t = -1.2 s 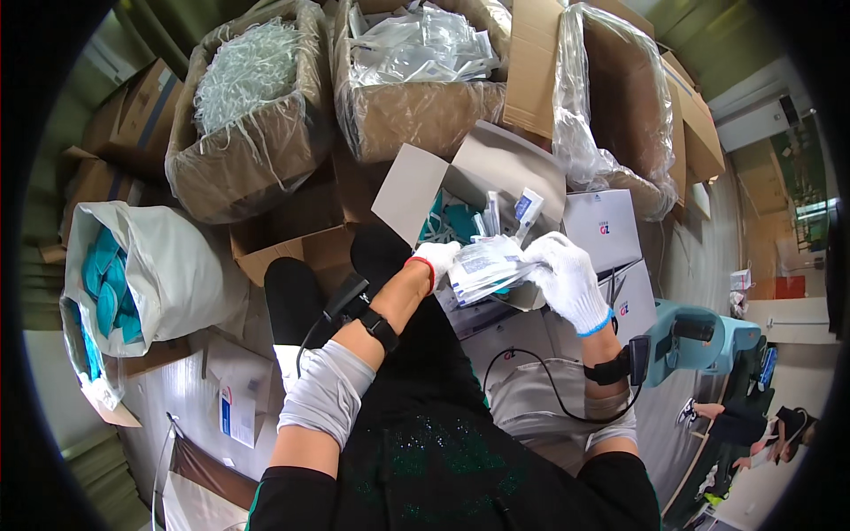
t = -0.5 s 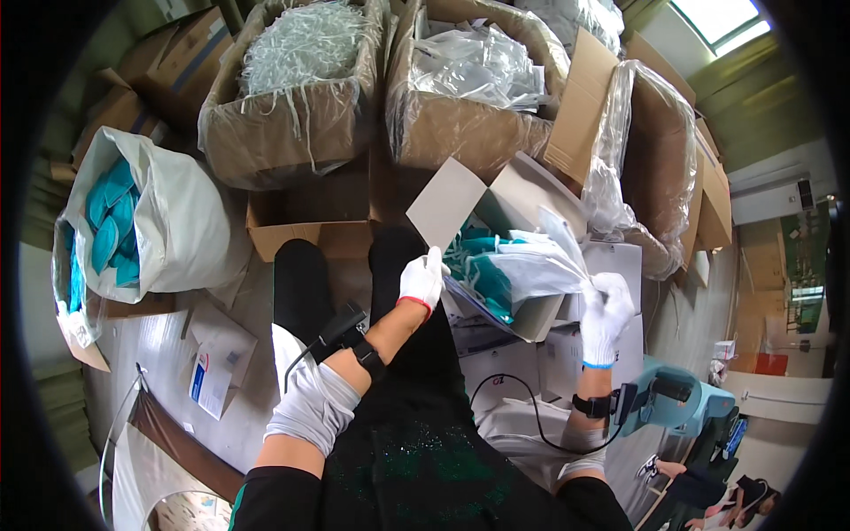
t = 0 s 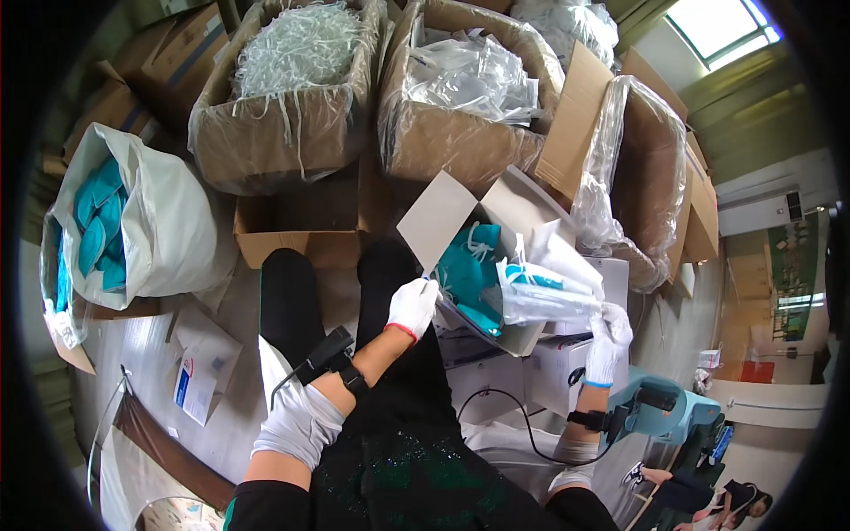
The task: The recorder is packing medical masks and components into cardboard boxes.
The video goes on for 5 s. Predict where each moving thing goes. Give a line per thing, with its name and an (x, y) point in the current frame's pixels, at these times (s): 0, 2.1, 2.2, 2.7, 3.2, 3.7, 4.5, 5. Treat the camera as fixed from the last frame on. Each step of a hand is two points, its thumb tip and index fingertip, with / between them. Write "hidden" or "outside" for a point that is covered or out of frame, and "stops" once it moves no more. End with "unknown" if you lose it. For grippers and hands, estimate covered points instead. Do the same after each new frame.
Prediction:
bundle of white mask packets: hidden hidden hidden hidden (540, 277) (461, 346) (438, 386) (443, 387)
left hand: (437, 280)/(439, 296) (451, 325)/(449, 322) (452, 324)/(450, 321) (458, 317)/(455, 316) (493, 317)/(498, 273) (445, 358)/(439, 343) (442, 397)/(455, 384) (422, 399)/(445, 386)
right hand: (592, 315)/(599, 309) (485, 296)/(510, 271) (485, 296)/(510, 271) (505, 288)/(507, 280) (563, 293)/(570, 294) (460, 357)/(484, 321) (574, 386)/(590, 380) (578, 383)/(588, 376)

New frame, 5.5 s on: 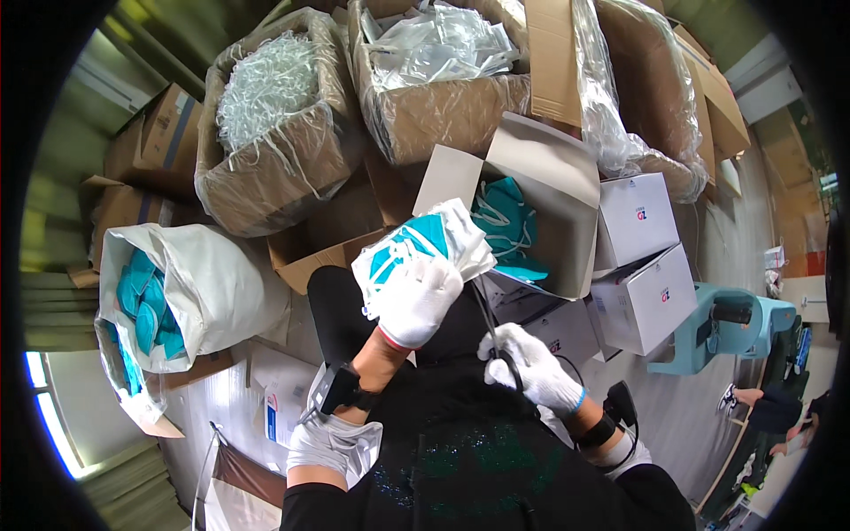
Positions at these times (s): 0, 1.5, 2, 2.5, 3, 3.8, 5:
bundle of white mask packets: (422, 252) (484, 312) (496, 332) (571, 332) (532, 264) (553, 230) (638, 131)
black scissors: (497, 342) (652, 305) stops
left hand: (448, 294)/(456, 278) (472, 299)/(464, 291) (499, 301)/(491, 297) (566, 310)/(552, 324) (493, 231)/(517, 235) (481, 232)/(496, 255) (468, 286)/(472, 296)
right hand: (487, 369)/(489, 350) (650, 309)/(655, 312) (515, 285)/(519, 274) (608, 219)/(597, 228) (572, 307)/(602, 235) (594, 235)/(595, 231) (697, 152)/(681, 146)

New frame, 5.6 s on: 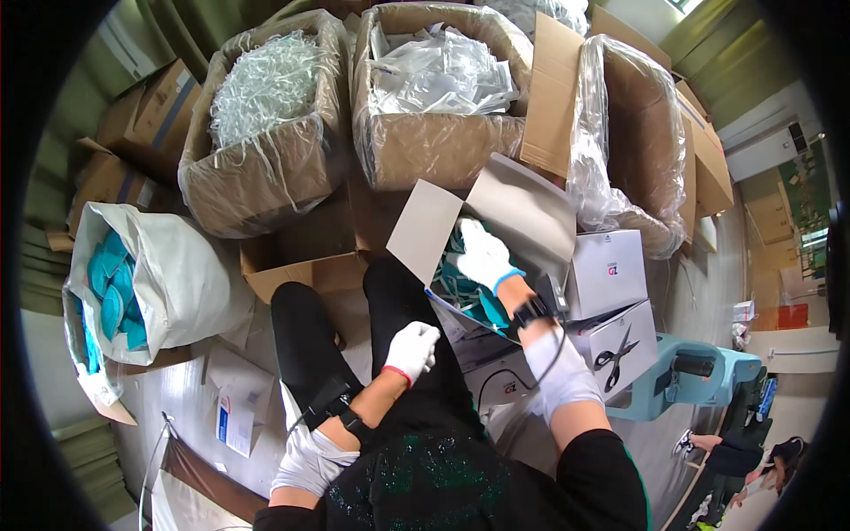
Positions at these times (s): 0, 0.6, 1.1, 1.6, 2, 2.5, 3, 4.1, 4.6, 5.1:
bundle of white mask packets: hidden (461, 254) (461, 254) (467, 256) (465, 255) (469, 263) (482, 254) (445, 364) (451, 386) (441, 363)
left hand: (435, 330)/(436, 336) (431, 279)/(426, 289) (432, 281)/(424, 289) (430, 289)/(423, 298) (430, 290)/(423, 299) (433, 290)/(428, 296) (433, 290)/(420, 282) (435, 346)/(443, 338) (451, 363)/(444, 355) (443, 374)/(454, 351)
right hand: (455, 255)/(464, 226) (491, 297)/(484, 292) (459, 278)/(474, 286) (481, 275)/(491, 259) (468, 258)/(489, 258) (479, 278)/(480, 265) (513, 261)/(516, 257) (581, 322)/(586, 314) (598, 369)/(615, 371) (599, 378)/(606, 377)

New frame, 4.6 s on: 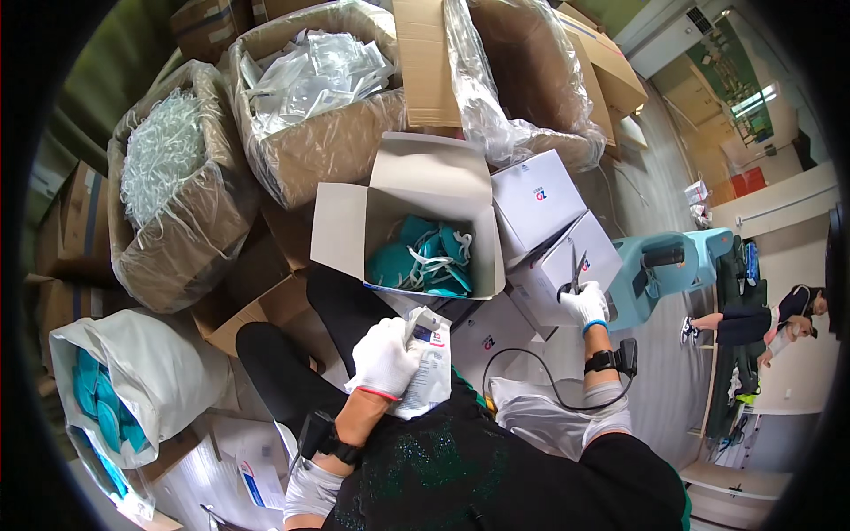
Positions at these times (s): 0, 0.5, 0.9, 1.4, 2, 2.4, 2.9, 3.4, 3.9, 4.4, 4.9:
bundle of white mask packets: (420, 362) (393, 343) (375, 269) (381, 276) (384, 280) (384, 278) (375, 271) (371, 335) (397, 354) (435, 333) (437, 295)
black scissors: (575, 277) (570, 288) (569, 286) (531, 296) (457, 329) (441, 319) (483, 302) (580, 266) (573, 268) stops
left hand: (413, 340)/(405, 336) (405, 354)/(405, 328) (414, 280)/(415, 268) (426, 288)/(426, 282) (426, 295)/(426, 293) (424, 292)/(424, 286) (373, 257)/(372, 253) (345, 306)/(347, 293) (390, 308)/(385, 305) (429, 276)/(422, 287) (395, 252)/(407, 272)
right hand: (566, 293)/(585, 290) (571, 302)/(578, 299) (573, 300)/(579, 296) (527, 310)/(529, 289) (455, 334)/(453, 332) (437, 333)/(440, 326) (486, 329)/(492, 307) (578, 272)/(582, 268) (390, 289)/(391, 289) (409, 226)/(403, 235) (483, 177)/(470, 190)

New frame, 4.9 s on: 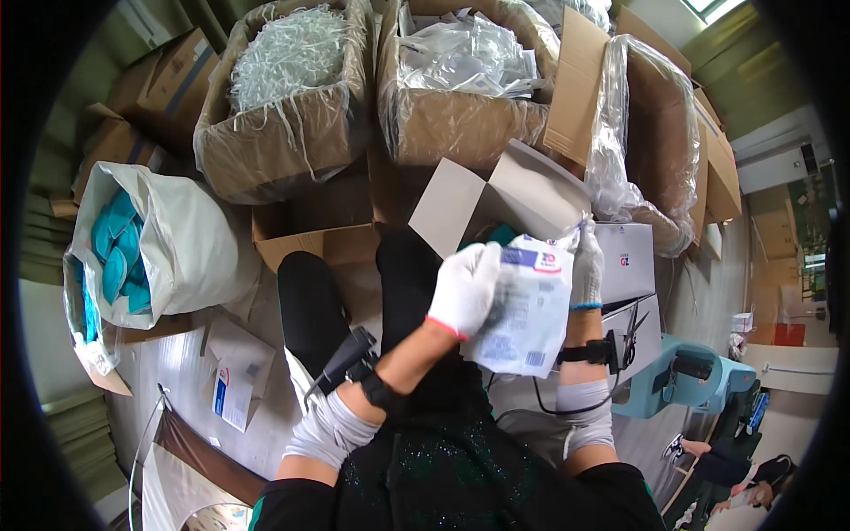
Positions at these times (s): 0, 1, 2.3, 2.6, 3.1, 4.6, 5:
bundle of white mask packets: (523, 307) (507, 279) (576, 248) (559, 253) (575, 243) (666, 159) hidden
teal folded mask: hidden hidden hidden hidden hidden (493, 235) (470, 282)
left hand: (497, 250)/(498, 274) (482, 252)/(492, 263) (454, 269)/(453, 285) (459, 271)/(456, 287) (489, 226)/(492, 210) (474, 255)/(473, 251) (432, 298)/(443, 284)
right hand: (590, 221)/(574, 226) (546, 295)/(542, 278) (624, 287)/(626, 285) (617, 289)/(617, 289) (628, 303)/(632, 296) (686, 200)/(677, 197) (532, 239)/(521, 228)

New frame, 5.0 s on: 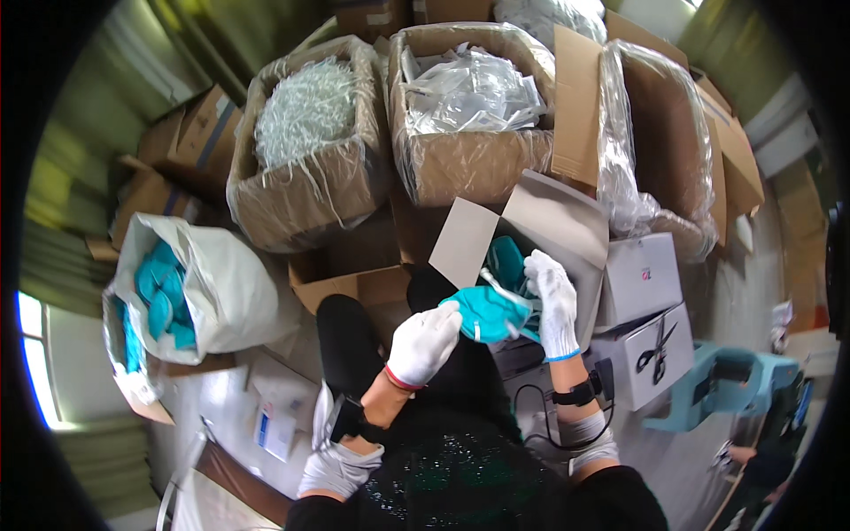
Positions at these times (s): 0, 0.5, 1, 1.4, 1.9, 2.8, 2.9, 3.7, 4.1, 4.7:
teal folded mask: (489, 313) (450, 353) (391, 360) (353, 355) (338, 311) (369, 316) (351, 307) (341, 326) (331, 407) (337, 325)
teal folded mask: hidden hidden (507, 254) (563, 254) (476, 316) (375, 309) (352, 303) (340, 324) (331, 404) (337, 323)
left hand: (453, 330)/(461, 317) (426, 348)/(410, 319) (372, 367)/(372, 354) (333, 354)/(345, 349) (327, 333)/(329, 311) (361, 320)/(359, 303) (343, 315)/(343, 299) (357, 325)/(356, 322) (339, 405)/(328, 388) (353, 356)/(380, 355)
right hand: (545, 267)/(536, 257) (466, 341)/(468, 333) (511, 255)/(521, 250) (579, 260)/(574, 254) (485, 301)/(477, 289) (395, 246)/(399, 223) (408, 259)/(396, 250) (371, 264)/(383, 284) (464, 185)/(456, 194) (358, 309)/(361, 310)

